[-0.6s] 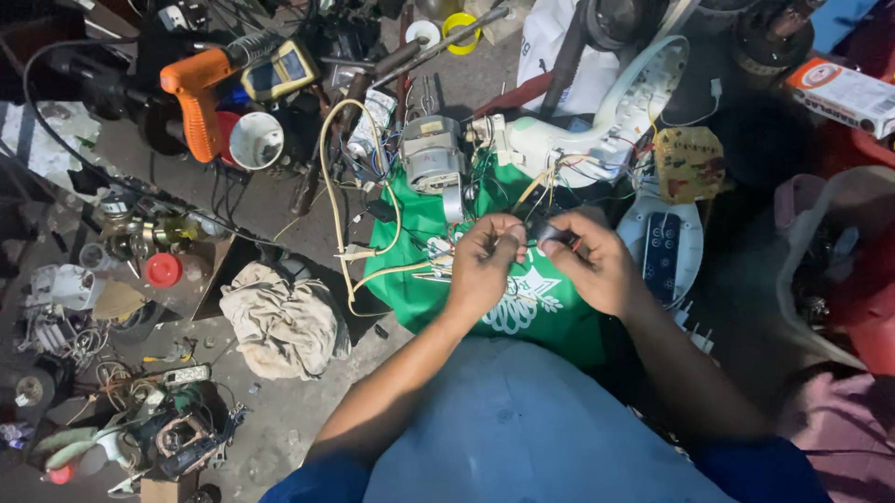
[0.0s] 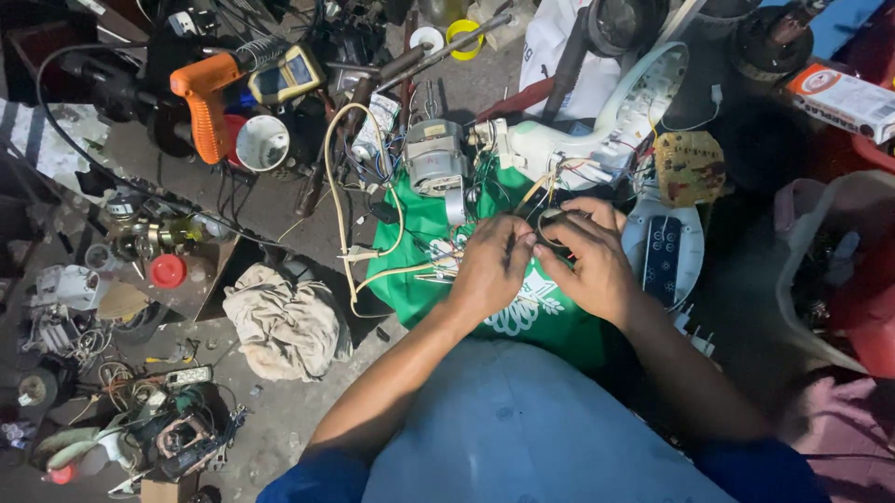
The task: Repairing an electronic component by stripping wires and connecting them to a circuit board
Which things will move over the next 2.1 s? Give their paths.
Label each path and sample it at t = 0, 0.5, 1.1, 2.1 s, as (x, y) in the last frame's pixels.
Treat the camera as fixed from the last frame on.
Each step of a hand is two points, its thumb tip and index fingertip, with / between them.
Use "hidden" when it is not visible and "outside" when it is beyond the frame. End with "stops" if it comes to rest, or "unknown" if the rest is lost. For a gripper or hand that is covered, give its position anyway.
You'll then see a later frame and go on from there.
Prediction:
black electrical tape roll: (555, 231) (554, 221) (570, 247) (565, 256)
thin electrical wire: (529, 222) (531, 214) (527, 218) (474, 275)
left hand: (531, 237)/(531, 239) (538, 238)/(535, 238) (522, 235)/(519, 233) (464, 316)/(461, 313)
right hand: (536, 248)/(543, 240) (541, 237)/(543, 241) (555, 265)/(568, 256) (489, 358)/(490, 333)

